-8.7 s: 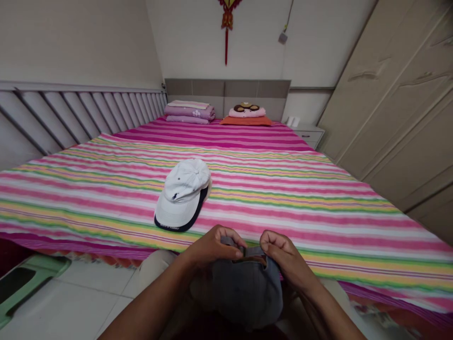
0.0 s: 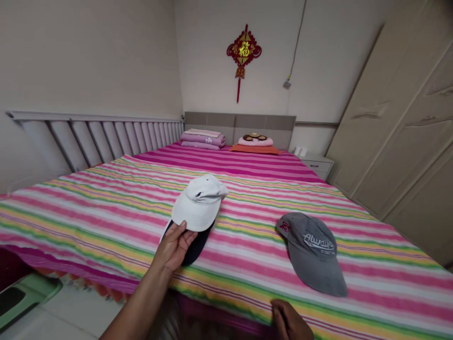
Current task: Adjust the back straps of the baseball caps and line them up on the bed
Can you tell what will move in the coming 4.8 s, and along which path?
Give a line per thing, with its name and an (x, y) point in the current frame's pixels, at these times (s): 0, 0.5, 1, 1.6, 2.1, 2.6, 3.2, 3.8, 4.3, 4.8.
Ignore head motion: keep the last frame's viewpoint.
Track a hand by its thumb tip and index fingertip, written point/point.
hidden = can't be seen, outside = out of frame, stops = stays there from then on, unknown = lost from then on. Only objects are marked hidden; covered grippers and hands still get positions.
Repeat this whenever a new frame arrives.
white baseball cap with dark logo: (200, 202) (242, 253) (234, 263) (233, 278) (234, 283) (241, 299) (234, 315) (235, 320) (234, 326) (236, 328)
left hand: (187, 224)/(186, 215) (222, 295)/(225, 283) unknown
right hand: (274, 311)/(271, 305) (271, 232)/(265, 225) (253, 238)/(249, 229) (265, 243)/(251, 237) (282, 284)/(263, 268) (290, 301)/(271, 280) (320, 299)/(307, 305) (274, 275)/(273, 277) (259, 265)/(255, 268) (277, 265)/(284, 294)

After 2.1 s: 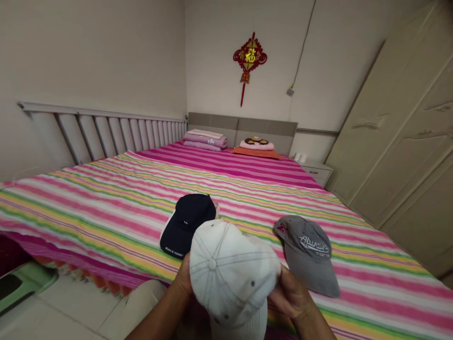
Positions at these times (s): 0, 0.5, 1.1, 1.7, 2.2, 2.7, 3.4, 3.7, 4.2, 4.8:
white baseball cap with dark logo: (232, 277) (238, 293) (232, 303) (233, 307) (232, 312) (233, 315) (236, 316) (236, 317) (235, 322) (236, 325)
left hand: (206, 246)/(217, 254) (209, 243)/(212, 239) (240, 252)/(244, 248) (256, 257)/(252, 258) (258, 276)/(259, 254) (243, 254)/(247, 249) (251, 261)/(251, 250) (254, 266)/(252, 252) (254, 269)/(254, 257) (256, 276)/(258, 260)
right hand: (278, 276)/(260, 262) (285, 293)/(268, 274) (312, 287)/(300, 293) (271, 264)/(271, 267) (258, 255)/(254, 259) (274, 257)/(280, 283) (269, 256)/(273, 280) (265, 261)/(267, 279) (260, 261)/(264, 280) (258, 265)/(261, 276)

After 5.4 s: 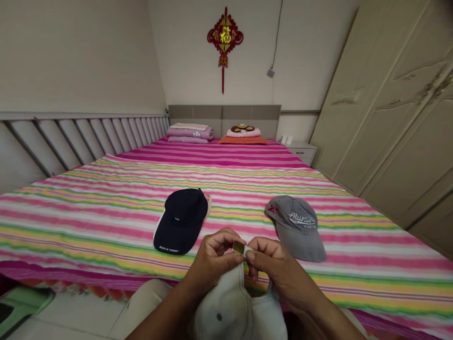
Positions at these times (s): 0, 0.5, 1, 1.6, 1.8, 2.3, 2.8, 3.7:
white baseball cap with dark logo: (231, 307) (230, 308) (230, 308) (230, 307) (231, 308) (230, 310) (232, 311) (228, 325)
left hand: (245, 257)/(244, 246) (245, 263)/(246, 249) (242, 259)/(242, 246) (242, 258)/(242, 250) (245, 261)/(244, 251) (242, 258)/(241, 248) (220, 237)/(240, 243) (229, 263)/(227, 268)
right hand: (247, 249)/(252, 264) (246, 248)/(250, 261) (245, 247)/(248, 259) (245, 252)/(250, 264) (245, 251)/(251, 263) (245, 250)/(248, 261) (244, 251)/(249, 258) (238, 262)/(242, 266)

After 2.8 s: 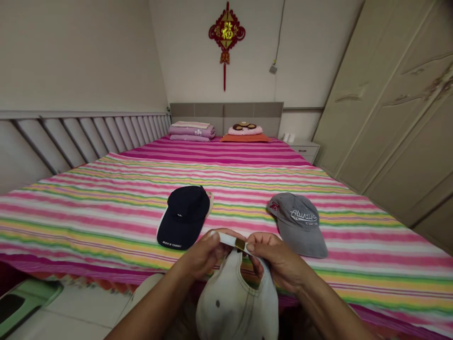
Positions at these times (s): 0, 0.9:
white baseball cap with dark logo: (234, 301) (230, 314)
left hand: (222, 231)/(242, 238) (231, 257)/(228, 261)
right hand: (246, 245)/(250, 252) (239, 255)/(243, 260)

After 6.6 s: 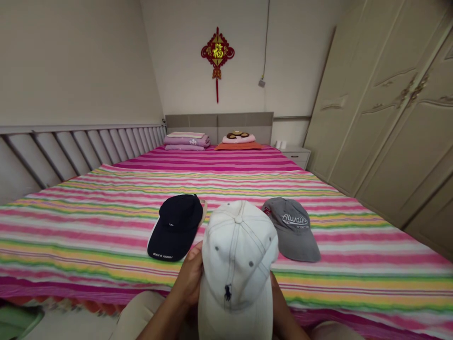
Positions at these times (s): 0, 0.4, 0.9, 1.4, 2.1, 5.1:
white baseball cap with dark logo: (239, 267) (240, 265) (251, 272) (249, 258) (341, 203) (324, 225)
left hand: (215, 246)/(216, 239) (216, 239)/(218, 234) (227, 250)/(228, 248) (225, 239)/(225, 235) (233, 249)/(234, 249) (166, 249)/(162, 253)
right hand: (255, 264)/(248, 263) (275, 254)/(264, 249) (286, 244)/(263, 241) (289, 291)/(270, 271) (369, 239)/(365, 225) unknown

